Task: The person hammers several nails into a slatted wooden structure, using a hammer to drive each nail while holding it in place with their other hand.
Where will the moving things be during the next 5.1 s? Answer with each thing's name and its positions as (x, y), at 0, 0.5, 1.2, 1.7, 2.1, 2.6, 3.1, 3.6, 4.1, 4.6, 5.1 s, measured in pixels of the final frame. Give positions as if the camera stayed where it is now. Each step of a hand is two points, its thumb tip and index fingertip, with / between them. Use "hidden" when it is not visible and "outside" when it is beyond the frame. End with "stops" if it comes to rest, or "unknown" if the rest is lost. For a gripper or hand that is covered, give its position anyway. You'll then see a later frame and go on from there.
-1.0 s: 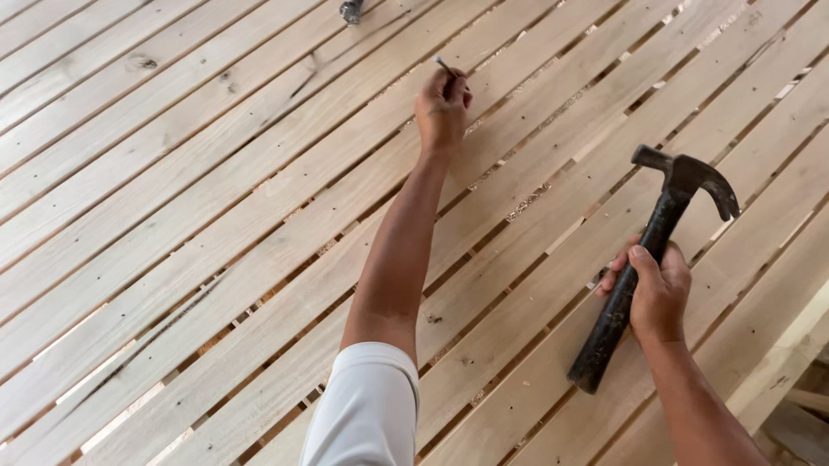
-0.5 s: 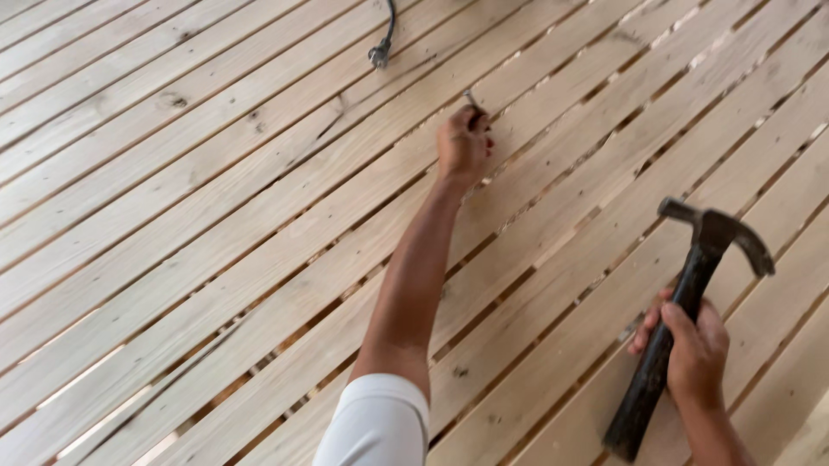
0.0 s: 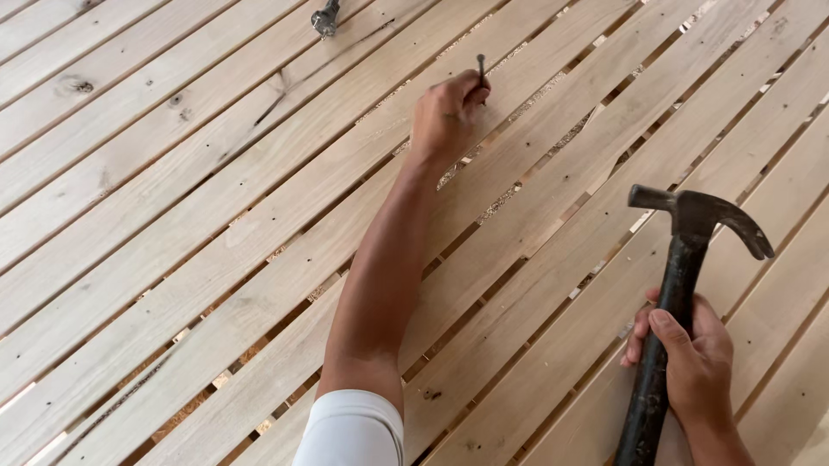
black claw hammer: (672, 311) (662, 260) (646, 80) (667, 69) (599, 203) (607, 229) (595, 231) (587, 116) (564, 36) (619, 217) (679, 397)
metal nail: (481, 71) (495, 68) (494, 69) (492, 68) (496, 58) (457, 35) (447, 29) (450, 30) (452, 29) (446, 36) (425, 31)
left hand: (482, 87)/(483, 87) (477, 86)/(488, 89) (478, 80)/(488, 92) (472, 85)/(483, 93) (484, 78)/(489, 84) (456, 43)/(461, 51) (449, 46)/(452, 57) (449, 46)/(451, 51) (445, 47)/(452, 59) (442, 50)/(452, 60) (430, 49)/(444, 52)
right hand: (662, 309)/(651, 296) (650, 248)/(645, 252) (615, 62)/(624, 64) (630, 59)/(640, 66) (591, 185)/(581, 199) (604, 216)/(586, 215) (589, 218)/(576, 218) (570, 115)/(573, 127) outside/(541, 34) (609, 209)/(599, 236) (674, 407)/(663, 406)

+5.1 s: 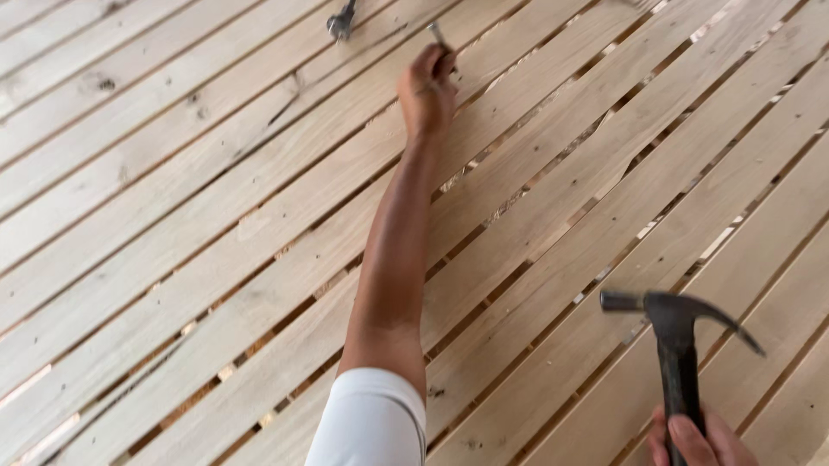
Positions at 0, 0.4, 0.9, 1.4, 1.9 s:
black claw hammer: (683, 408) (649, 289) (538, 115) (542, 115) outside
metal nail: (439, 38) (456, 42) (464, 56) (457, 57) (473, 110)
left hand: (444, 56)/(457, 59) (457, 58)/(462, 67) (458, 58)/(467, 68) (452, 63)/(461, 73) (485, 138)/(486, 144)
right hand: (677, 418)/(666, 417) (638, 287)/(623, 290) (510, 87)/(531, 92) (519, 99)/(542, 110) outside

